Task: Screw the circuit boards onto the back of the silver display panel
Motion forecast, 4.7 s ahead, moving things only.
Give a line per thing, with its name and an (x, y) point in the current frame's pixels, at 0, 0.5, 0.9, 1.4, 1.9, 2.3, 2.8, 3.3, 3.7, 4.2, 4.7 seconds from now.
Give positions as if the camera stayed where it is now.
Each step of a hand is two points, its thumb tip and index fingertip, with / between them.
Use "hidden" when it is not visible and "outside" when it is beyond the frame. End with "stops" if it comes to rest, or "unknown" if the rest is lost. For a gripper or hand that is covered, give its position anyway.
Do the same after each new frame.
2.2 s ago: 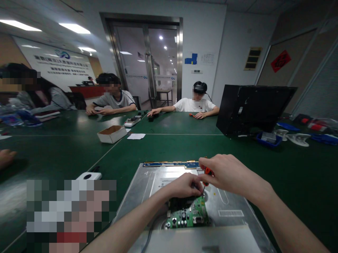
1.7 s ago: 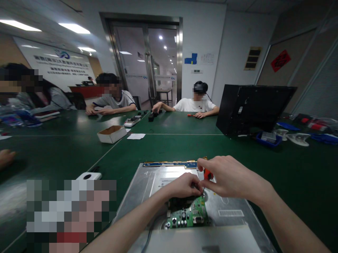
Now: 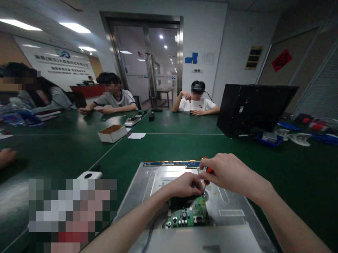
right hand: (202, 173)/(206, 174) (207, 182)/(200, 170) (203, 171)/(206, 170) (203, 175)/(205, 170) (207, 176)/(203, 170) (203, 172)/(206, 168) (206, 176)/(201, 170) (202, 177)/(203, 172) (209, 179)/(201, 171) (202, 171)/(208, 174) (204, 175)/(205, 173)

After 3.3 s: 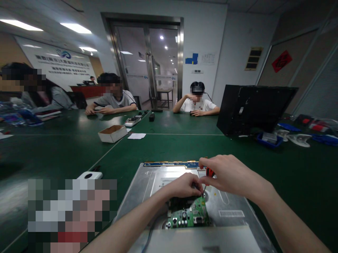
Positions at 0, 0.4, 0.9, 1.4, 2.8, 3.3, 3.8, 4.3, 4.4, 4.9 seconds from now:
right hand: (202, 177)/(203, 173) (209, 179)/(201, 172) (203, 172)/(208, 174) (204, 176)/(205, 173) (205, 178)/(204, 173) (209, 179)/(203, 174) (205, 174)/(203, 174) (203, 175)/(203, 169) (204, 175)/(203, 170) (203, 178)/(204, 171)

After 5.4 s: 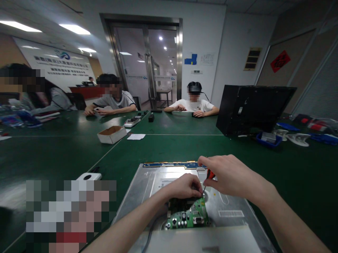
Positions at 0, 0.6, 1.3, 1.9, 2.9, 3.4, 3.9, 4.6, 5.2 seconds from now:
orange and black screwdriver: (208, 179) (207, 178) (209, 177) (208, 177) (207, 175) (207, 176) (207, 176) (207, 176) (215, 168)
left hand: (199, 197)/(202, 196) (199, 197)/(202, 197) (198, 197)/(202, 198) (199, 197)/(202, 197) (198, 196)/(203, 197) (198, 197)/(202, 196) (199, 197)/(203, 197) (200, 197)/(202, 197) (195, 181)/(197, 181)
right hand: (207, 181)/(202, 170) (207, 180)/(202, 172) (205, 176)/(205, 169) (206, 174)/(205, 169) (205, 175)/(205, 169) (206, 174)/(205, 169) (207, 176)/(205, 172) (205, 172)/(205, 169) (212, 165)/(214, 161)

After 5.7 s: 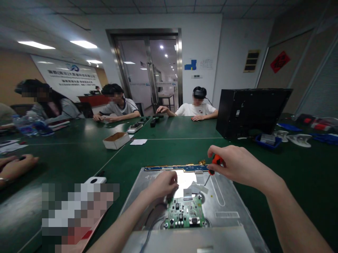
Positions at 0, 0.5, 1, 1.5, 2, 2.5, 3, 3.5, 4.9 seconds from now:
orange and black screwdriver: (213, 169) (214, 168) (211, 170) (210, 170) (213, 173) (211, 193) (209, 199) (206, 202) (205, 202)
left hand: (176, 185)/(176, 186) (187, 192)/(190, 194) (201, 217)/(206, 221) (206, 225)/(206, 227) (204, 229)/(204, 226) (202, 225)/(203, 228) (202, 225)/(204, 226) (203, 227)/(207, 223) (204, 223)/(206, 221)
right hand: (211, 166)/(210, 161) (212, 166)/(211, 160) (208, 168)/(207, 162) (208, 169)/(206, 164) (210, 172)/(208, 165) (211, 194)/(203, 185) (212, 201)/(209, 200) (207, 207)/(206, 204) (206, 205)/(206, 203)

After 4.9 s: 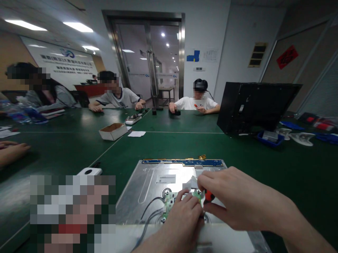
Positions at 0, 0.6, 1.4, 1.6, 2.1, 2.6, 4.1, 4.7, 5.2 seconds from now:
right hand: (208, 203)/(208, 201) (213, 208)/(210, 205) (214, 208)/(209, 204) (210, 203)/(205, 198) (212, 203)/(205, 197) (216, 208)/(207, 201) (212, 202)/(205, 197) (211, 200)/(204, 193) (214, 203)/(208, 199)

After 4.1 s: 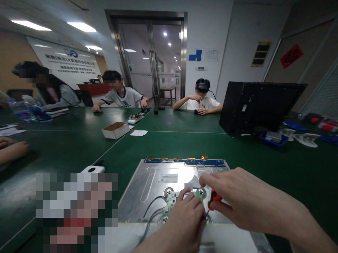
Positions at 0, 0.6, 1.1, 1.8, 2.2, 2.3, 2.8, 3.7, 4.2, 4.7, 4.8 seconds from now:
right hand: (215, 203)/(207, 197) (214, 200)/(207, 193) (216, 203)/(211, 199) (212, 200)/(207, 195) (218, 210)/(209, 202) (215, 206)/(207, 202) (216, 204)/(205, 198) (210, 199)/(203, 190) (212, 200)/(202, 191) (219, 212)/(206, 202) (220, 209)/(206, 201)

